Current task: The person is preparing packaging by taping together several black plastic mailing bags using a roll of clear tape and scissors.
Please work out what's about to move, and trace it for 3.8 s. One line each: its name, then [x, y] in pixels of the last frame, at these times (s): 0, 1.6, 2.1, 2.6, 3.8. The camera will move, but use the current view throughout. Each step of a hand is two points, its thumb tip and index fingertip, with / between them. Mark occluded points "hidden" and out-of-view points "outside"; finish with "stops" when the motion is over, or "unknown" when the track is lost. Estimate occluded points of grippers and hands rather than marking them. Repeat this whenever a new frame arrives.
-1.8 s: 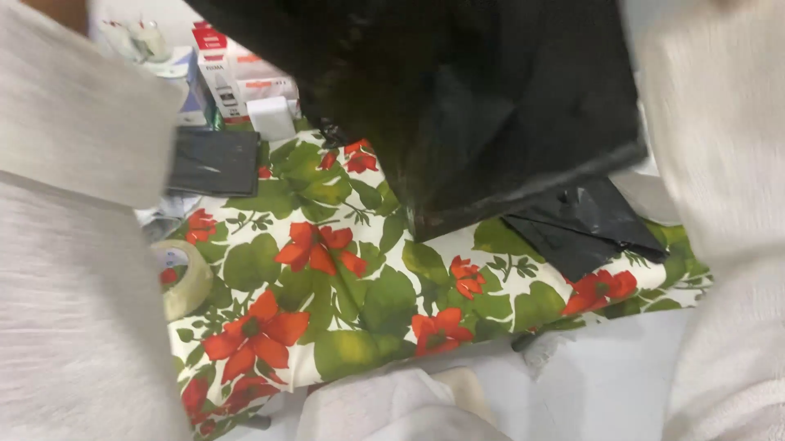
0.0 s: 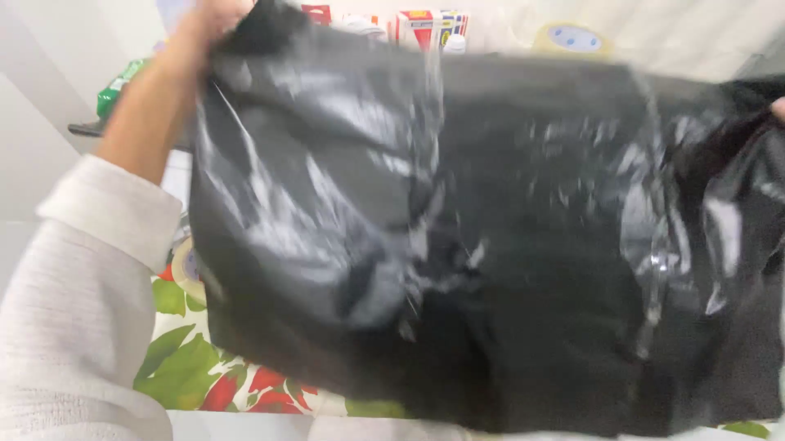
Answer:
large taped black plastic sheet: [491, 239] [463, 298] [466, 309] [440, 291] [429, 302]
roll of clear tape: [189, 269] [189, 269] [189, 269] [189, 269] [178, 217]
left hand: [262, 39]/[269, 37] [296, 167]/[277, 148] [225, 301]/[219, 286] [110, 298]/[116, 284] [175, 204]/[172, 218]

